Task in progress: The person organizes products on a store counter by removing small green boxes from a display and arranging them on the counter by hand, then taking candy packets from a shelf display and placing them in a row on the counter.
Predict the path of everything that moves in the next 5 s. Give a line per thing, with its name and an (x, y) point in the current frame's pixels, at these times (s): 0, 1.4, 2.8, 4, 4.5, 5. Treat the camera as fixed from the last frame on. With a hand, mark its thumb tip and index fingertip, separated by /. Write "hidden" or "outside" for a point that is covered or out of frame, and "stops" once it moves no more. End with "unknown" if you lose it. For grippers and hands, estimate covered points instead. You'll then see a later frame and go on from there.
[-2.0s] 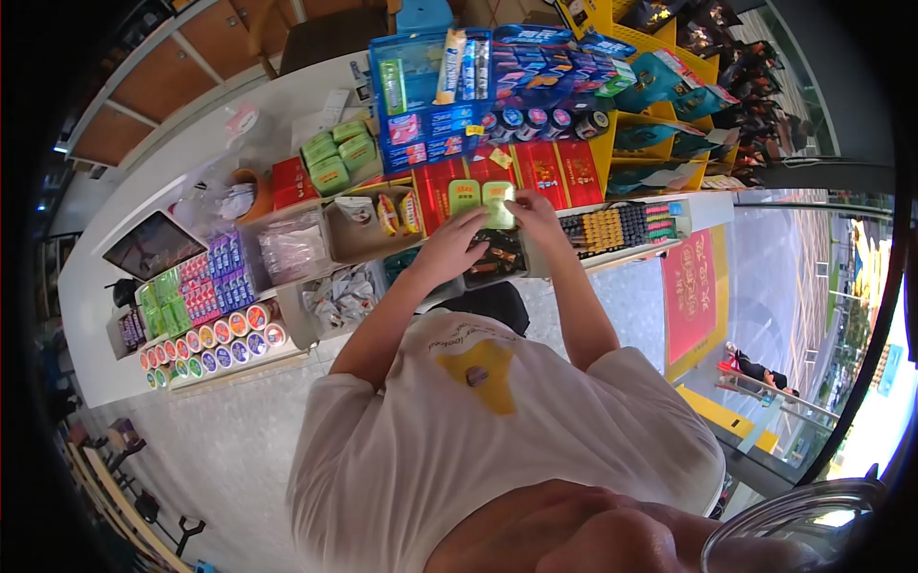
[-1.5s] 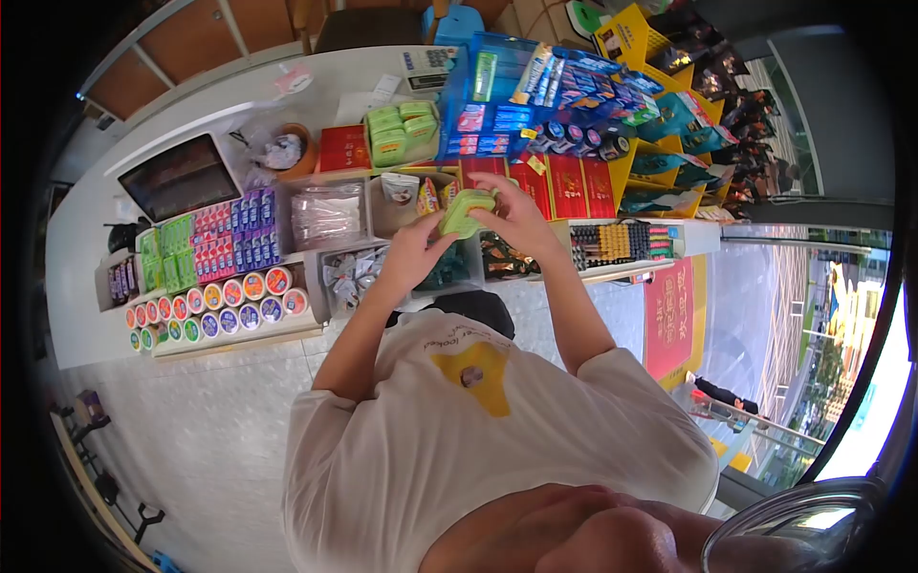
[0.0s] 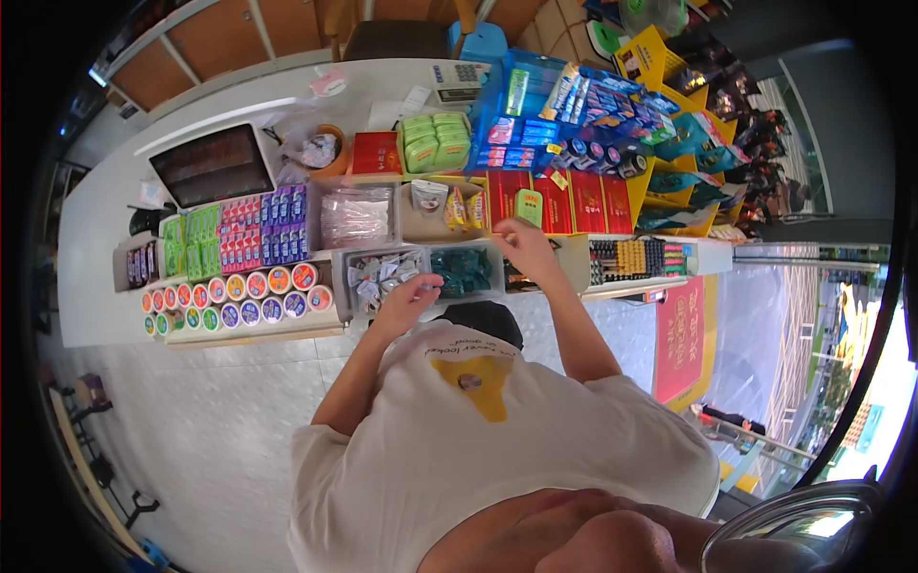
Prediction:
small green box: (528, 208) (505, 215) (435, 161) stops
left hand: (434, 294)/(439, 283) (499, 238)/(489, 212) (421, 275)/(431, 270) (482, 334)/(485, 329) (470, 394)/(469, 384) (418, 389)/(423, 390)
right hand: (496, 240)/(501, 231) (519, 211)/(525, 187) (445, 177)/(444, 153) (541, 381)/(547, 377) (544, 397)/(549, 386) (536, 454)/(540, 449)

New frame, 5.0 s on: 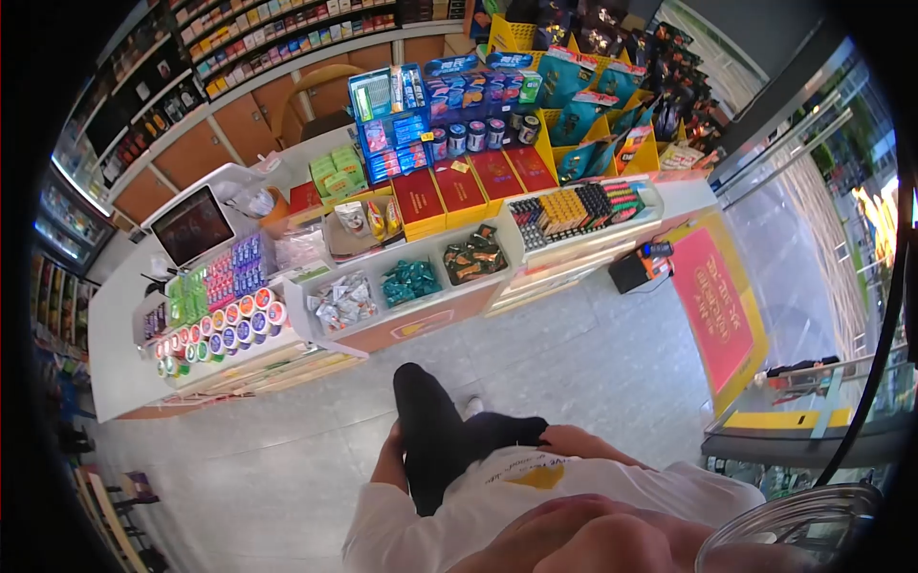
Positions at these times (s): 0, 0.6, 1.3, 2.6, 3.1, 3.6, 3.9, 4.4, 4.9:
left hand: (404, 410)/(415, 414) (423, 407)/(438, 407) (438, 398)/(451, 398) (411, 404)/(415, 406) (396, 379)/(399, 378) (411, 351)/(416, 345) (449, 320)/(451, 321) (445, 251)/(452, 254) (437, 219)/(446, 226)
right hand: (537, 449)/(544, 444) (528, 449)/(535, 444) (533, 439)/(537, 436) (512, 374)/(520, 372) (472, 307)/(473, 305) (500, 132)/(496, 123) (462, 88)/(457, 68) (443, 102)/(433, 81) (448, 93)/(438, 65)

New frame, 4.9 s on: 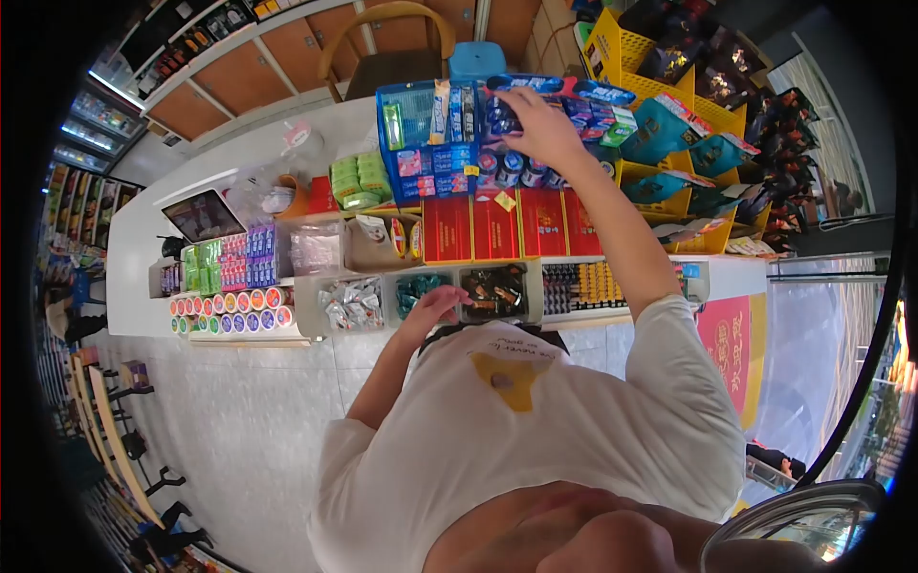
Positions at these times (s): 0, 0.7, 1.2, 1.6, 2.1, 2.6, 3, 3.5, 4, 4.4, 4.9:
stack of blue and pink candy packets: (501, 115) (501, 235) stops
stack of blue candy packets: (521, 116) (521, 116) (521, 116) (521, 116) (522, 118) (555, 213) (529, 227) (532, 227) (522, 226) stops
left hand: (453, 293)/(463, 296) (498, 261)/(488, 227) (474, 283)/(462, 259) (481, 296)/(485, 285) (492, 306)/(497, 301) (479, 286)/(474, 265) (506, 253)/(498, 202) (512, 254)/(491, 198) (502, 261)/(473, 216) (497, 279)/(468, 238) (488, 290)/(471, 259)
right hand: (506, 140)/(502, 94) (503, 235)/(502, 211) (512, 234)/(517, 215) (531, 149)/(533, 122) (523, 131)/(518, 110) (563, 213)/(562, 192) (536, 220)/(534, 209) (535, 230)/(547, 208) (544, 198)/(546, 177) (548, 128)/(550, 100) (553, 128)/(558, 102)

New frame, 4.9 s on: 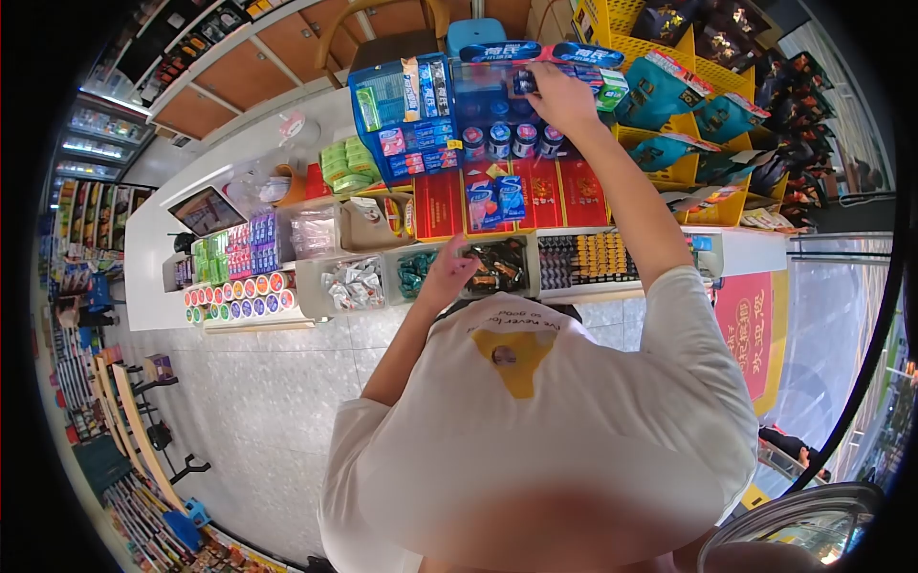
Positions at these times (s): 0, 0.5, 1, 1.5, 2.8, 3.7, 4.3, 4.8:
stack of blue and orange candy packets: (528, 83) (558, 189) (545, 199) (531, 200) stops
stack of purple candy packets: (560, 84) (560, 84) (560, 84) (560, 84) (560, 84) (570, 76) (597, 168) (567, 194)
left hand: (476, 264)/(459, 234) (480, 264)/(469, 239) (489, 222)/(474, 197) (495, 223)/(471, 195) (530, 268)/(535, 263) (546, 278)/(552, 278) (531, 254)/(540, 260) (542, 239)/(548, 241)
right hand: (530, 94)/(533, 67) (557, 183)/(558, 164) (549, 198)/(563, 178) (535, 201)/(546, 184) (593, 213)/(590, 201) (570, 90)/(566, 73) (611, 171)/(618, 147) (572, 189)/(571, 173)

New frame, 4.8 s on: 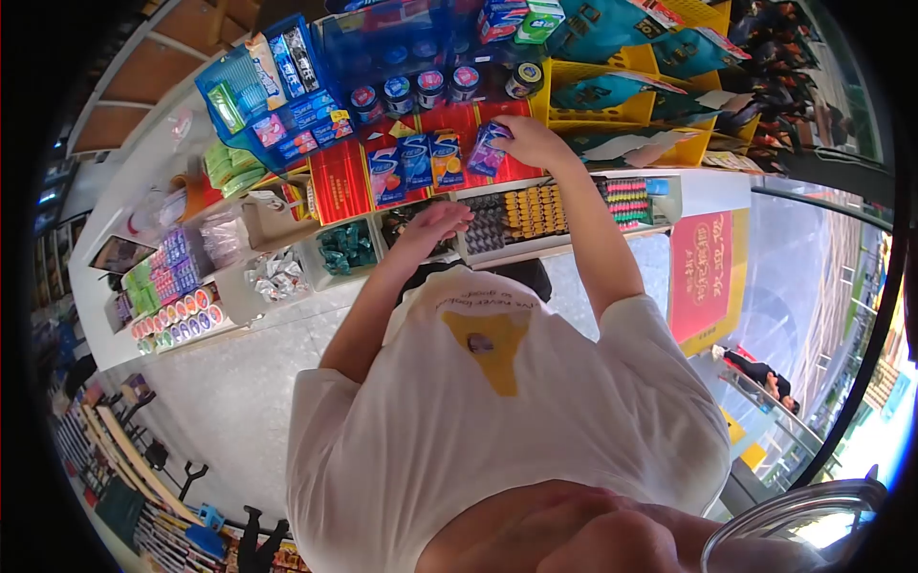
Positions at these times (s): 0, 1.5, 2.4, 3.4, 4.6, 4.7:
stack of blue and red candy packets: (501, 20) (509, 7) (508, 134) (503, 149) stops
left hand: (457, 213)/(467, 210) (460, 224)/(475, 217) (474, 227)/(487, 221) (440, 232)/(456, 226) (464, 282)/(478, 275) (466, 289)/(478, 281)
right hand: (492, 143)/(492, 122) (522, 29)/outside (509, 132)/(491, 108) (494, 182)/(500, 144) (499, 291)/(509, 287) (497, 294)/(506, 291)

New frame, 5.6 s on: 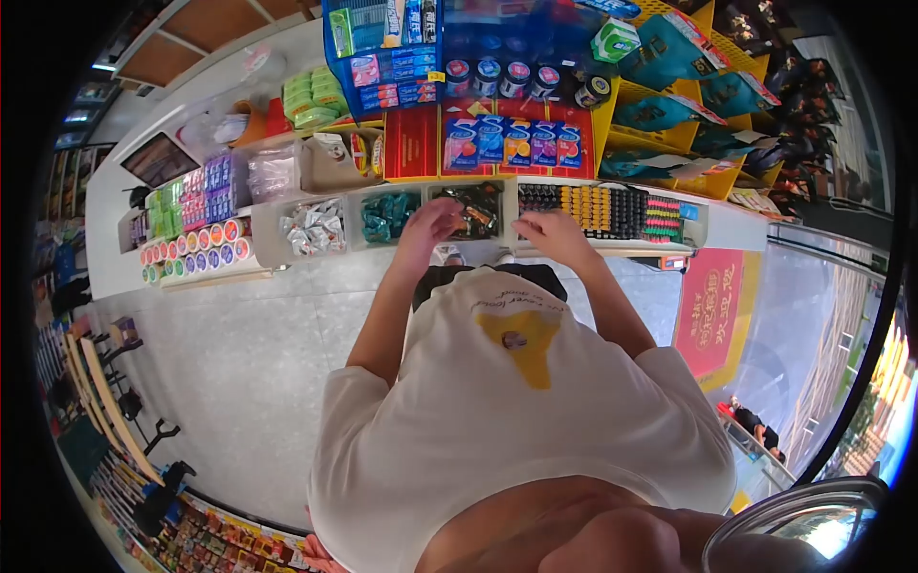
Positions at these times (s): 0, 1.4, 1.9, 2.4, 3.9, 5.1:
blue and pink candy packet: hidden (489, 119) (469, 4) (455, 12) stops
left hand: (439, 206)/(451, 200) (463, 164)/(483, 168) (429, 203)/(452, 196) (401, 223)/(422, 215) (448, 187)/(463, 182) (450, 176)/(465, 174)
right hand: (516, 229)/(523, 229) (499, 122)/(501, 103) (487, 5)/outside (475, 12)/outside (500, 57)/(511, 28) (463, 138)/(459, 117)

